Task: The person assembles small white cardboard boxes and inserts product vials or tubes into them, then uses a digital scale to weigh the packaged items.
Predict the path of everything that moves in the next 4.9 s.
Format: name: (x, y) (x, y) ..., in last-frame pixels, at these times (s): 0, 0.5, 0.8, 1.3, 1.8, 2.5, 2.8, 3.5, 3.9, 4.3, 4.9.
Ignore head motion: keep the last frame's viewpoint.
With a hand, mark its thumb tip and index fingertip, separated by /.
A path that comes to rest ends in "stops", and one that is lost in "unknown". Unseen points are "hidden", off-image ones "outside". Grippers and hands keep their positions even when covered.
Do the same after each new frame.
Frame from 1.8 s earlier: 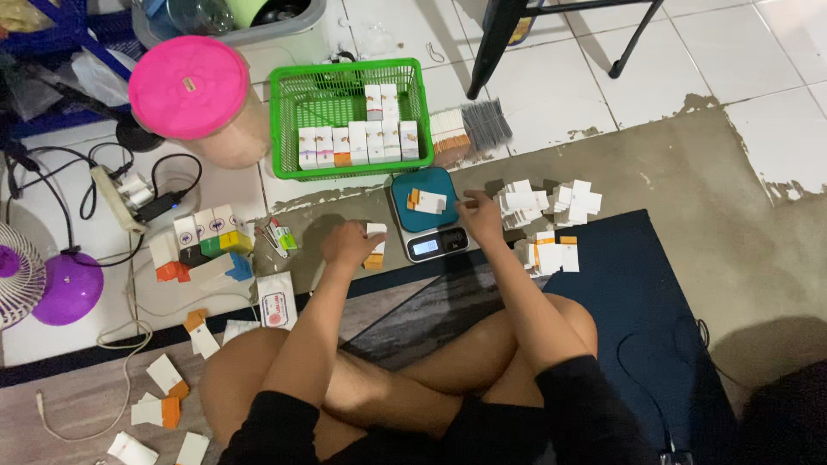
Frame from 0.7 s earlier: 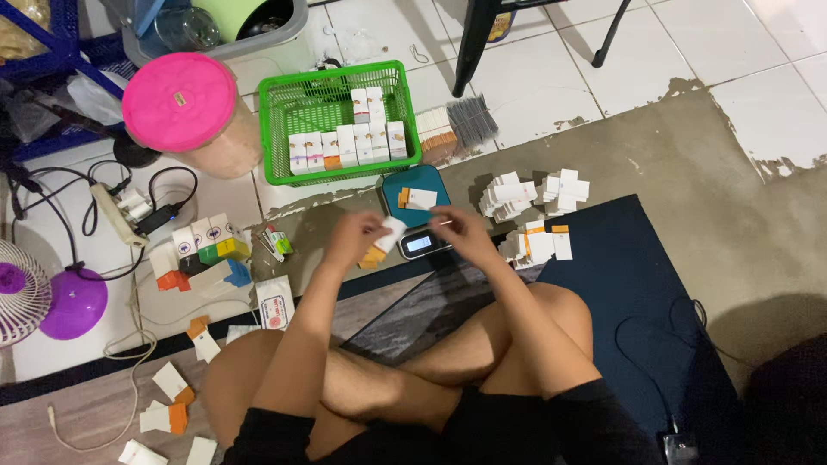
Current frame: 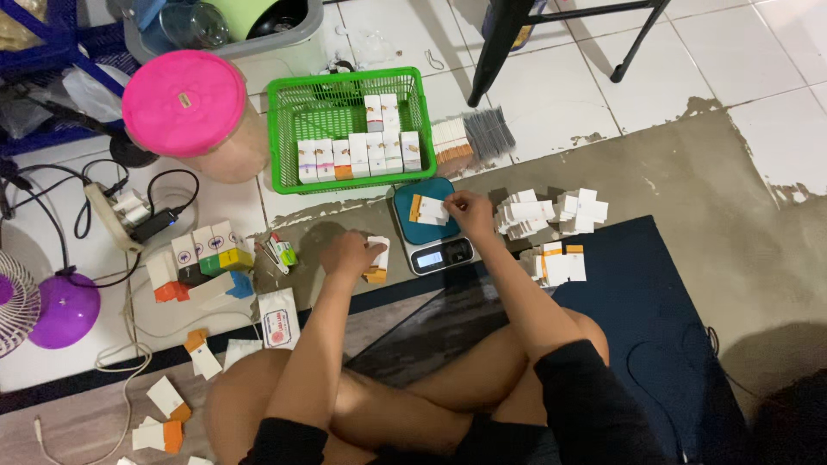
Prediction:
white card with orange end: hidden (376, 252) (376, 252) (372, 253) (369, 254) (416, 274) (441, 205) (432, 209) (432, 209) (432, 209) hidden
white card with orange end: hidden hidden hidden hidden hidden hidden hidden (375, 253) (374, 253) (416, 259) (431, 210)
left hand: (386, 249)/(369, 251) (380, 252)/(362, 262) (375, 248)/(360, 258) (370, 243)/(365, 257) (367, 250)/(361, 248) (420, 266)/(416, 256) (380, 243)/(371, 247) (376, 249)/(362, 257) (372, 243)/(365, 252) (413, 256)/(411, 243) (382, 253)/(365, 262)
right hand: (445, 201)/(445, 200) (468, 197)/(469, 189) (471, 220)/(471, 213) (464, 235)/(461, 230) (451, 248)/(447, 241) (422, 263)/(424, 254) (453, 205)/(455, 205) (469, 209)/(471, 200) (473, 228)/(469, 219) (421, 249)/(422, 240) (447, 208)/(457, 192)

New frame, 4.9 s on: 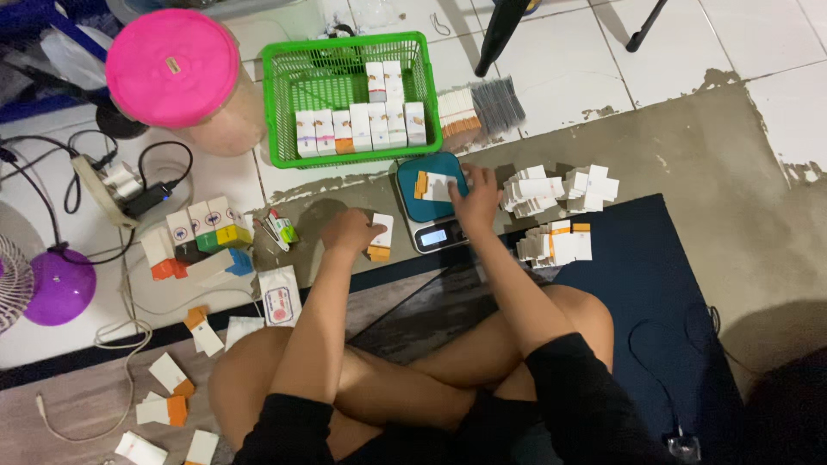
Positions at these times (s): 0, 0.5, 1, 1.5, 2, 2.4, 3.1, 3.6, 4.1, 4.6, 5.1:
white card with orange end: hidden (379, 231) (382, 231) (367, 223) (434, 222) (436, 185) stops
white card with orange end: hidden hidden hidden hidden hidden hidden (380, 232) (373, 225) (419, 255) (423, 248) (427, 245)
left hand: (387, 231)/(368, 239) (382, 229)/(365, 240) (378, 226)/(369, 236) (367, 218)/(361, 224) (417, 233)/(411, 230) (386, 230)/(363, 242) (381, 229)/(366, 236) (373, 222)/(368, 223) (426, 251)/(420, 251) (428, 245)/(417, 241) (423, 238)/(417, 233)
right hand: (453, 184)/(464, 167) (467, 212)/(463, 203) (459, 220)/(455, 214) (460, 221)/(457, 214) (444, 222)/(446, 221) (451, 182)/(459, 173) (481, 207)/(479, 200) (472, 217)/(468, 210) (428, 248)/(431, 238) (430, 243)/(432, 230) (434, 239)/(436, 225)

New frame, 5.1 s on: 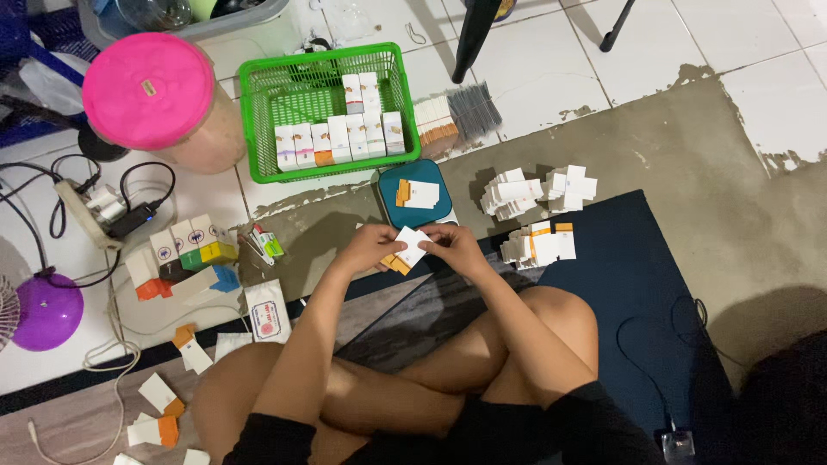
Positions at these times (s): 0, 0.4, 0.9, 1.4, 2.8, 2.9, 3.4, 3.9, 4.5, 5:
white card with orange end: (411, 252) (411, 252) (412, 252) (431, 222) (427, 186) (421, 187) (420, 193) (420, 193) hidden hidden
stack of white and orange cards: hidden hidden hidden hidden hidden hidden hidden hidden (414, 192) (415, 214)
left hand: (406, 245)/(401, 241) (406, 245)/(393, 224) (407, 246)/(400, 230) (370, 223)/(359, 215) (367, 235)/(348, 217) (367, 234)/(348, 217) (364, 224)/(349, 212) (364, 217)/(355, 209) (368, 211)/(362, 197) (385, 216)/(377, 201)
right hand: (418, 245)/(419, 231) (416, 245)/(419, 235) (416, 245)/(418, 238) (441, 216)/(445, 216) (438, 184)/(445, 184) (432, 184)/(440, 182) (453, 177)/(461, 164) (452, 189)/(459, 173) (410, 218)/(420, 170) (428, 229)/(415, 204)

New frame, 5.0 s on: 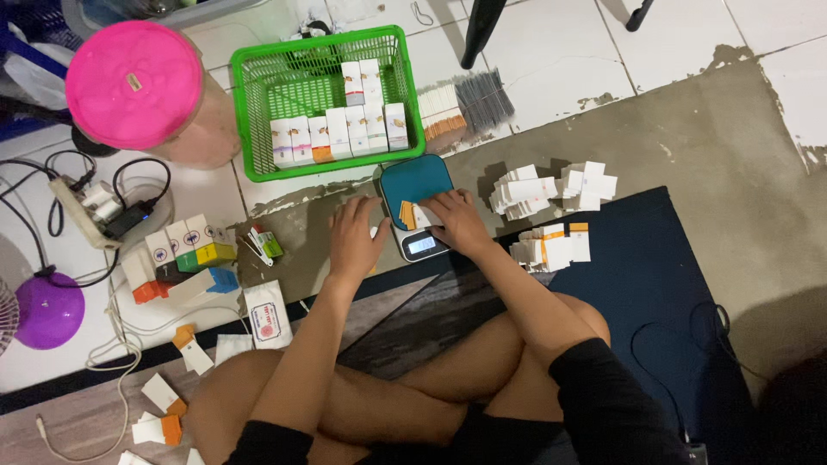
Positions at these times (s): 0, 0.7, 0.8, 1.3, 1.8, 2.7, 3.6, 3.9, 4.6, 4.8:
stack of white and orange cards: (419, 214) (423, 213) (425, 210) (430, 213) (430, 211) (429, 225) (539, 333) (563, 340) (581, 248) (581, 247)
left hand: (385, 220)/(377, 204) (402, 228)/(400, 203) (410, 228)/(407, 205) (417, 219)/(416, 211) (417, 215)/(417, 208) (414, 217)/(415, 223) (541, 339)/(534, 345) (567, 357)/(558, 343) (568, 371)/(562, 329) (573, 370)/(566, 328)
right hand: (433, 229)/(418, 204) (441, 210)/(437, 204) (439, 212)/(436, 205) (440, 213)/(434, 206) (441, 211)/(438, 205) (449, 229)/(446, 230) (558, 344)/(558, 334) (587, 346)/(588, 337) (599, 250)/(598, 251) (596, 248)/(597, 248)

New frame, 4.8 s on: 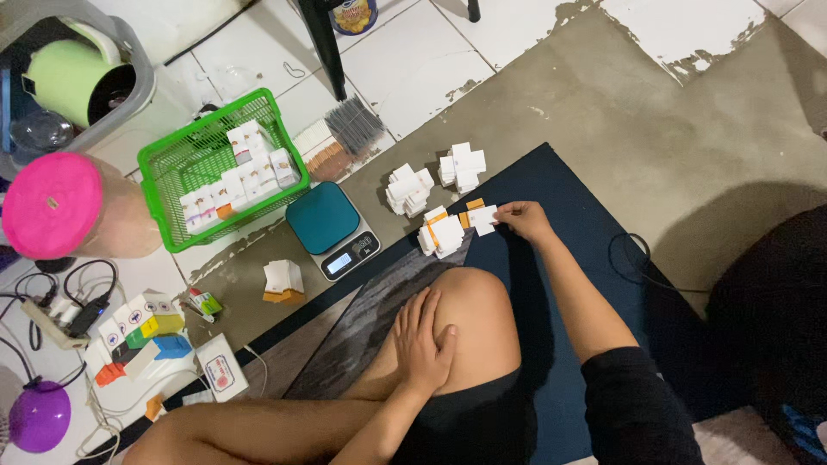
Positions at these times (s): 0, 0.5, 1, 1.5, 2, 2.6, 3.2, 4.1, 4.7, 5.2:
white card with orange end: hidden hidden hidden hidden (266, 280) (273, 278) (276, 278) (277, 267) (323, 230) (315, 218)
left hand: (451, 325)/(440, 290) (454, 326)/(441, 291) (456, 325)/(442, 288) (322, 290)/(329, 285) (269, 279)/(241, 272) (286, 288)/(263, 285) (281, 286)/(256, 272) (272, 275)/(268, 270) (277, 272)/(272, 269) (276, 279)/(270, 280)
right hand: (493, 213)/(496, 214) (496, 213)/(498, 212) (556, 193)/(575, 174) (559, 202)/(570, 179) (342, 251)/(335, 235) (367, 240)/(362, 237) (367, 247)/(361, 243) (350, 273)/(345, 259) (324, 227)/(332, 225) (360, 225)/(364, 215)

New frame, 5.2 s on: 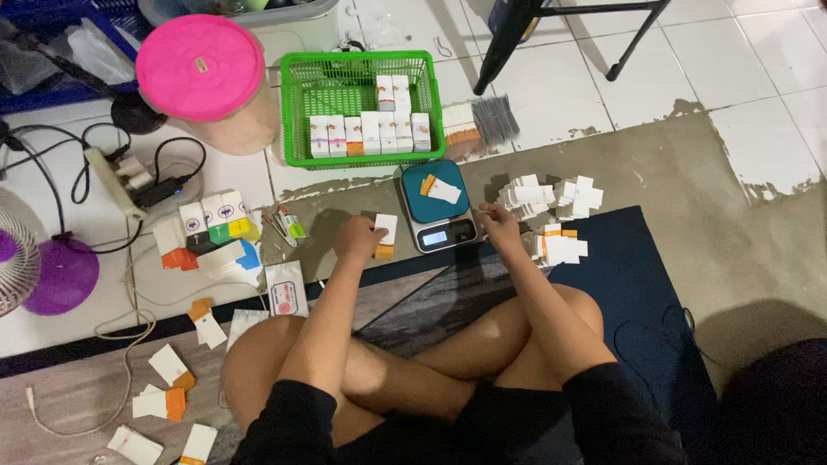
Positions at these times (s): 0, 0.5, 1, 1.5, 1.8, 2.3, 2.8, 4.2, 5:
white card with orange end: (385, 234) (382, 224) (415, 243) (443, 218) (444, 184) (441, 193) (441, 193) (441, 193) hidden
white card with orange end: hidden hidden hidden hidden hidden (386, 237) (387, 237) (431, 267) (450, 195)
left hand: (387, 233)/(374, 231) (380, 223)/(375, 221) (417, 240)/(411, 236) (408, 228)/(401, 215) (401, 225)/(395, 213) (387, 234)/(374, 251) (386, 238)/(375, 237) (427, 258)/(425, 258) (414, 224)/(409, 217)
right hand: (480, 214)/(482, 206) (477, 224)/(476, 220) (429, 232)/(431, 216) (454, 217)/(456, 215) (458, 189)/(463, 189) (482, 203)/(486, 198) (486, 235)/(482, 231) (447, 254)/(445, 240) (458, 195)/(464, 189)

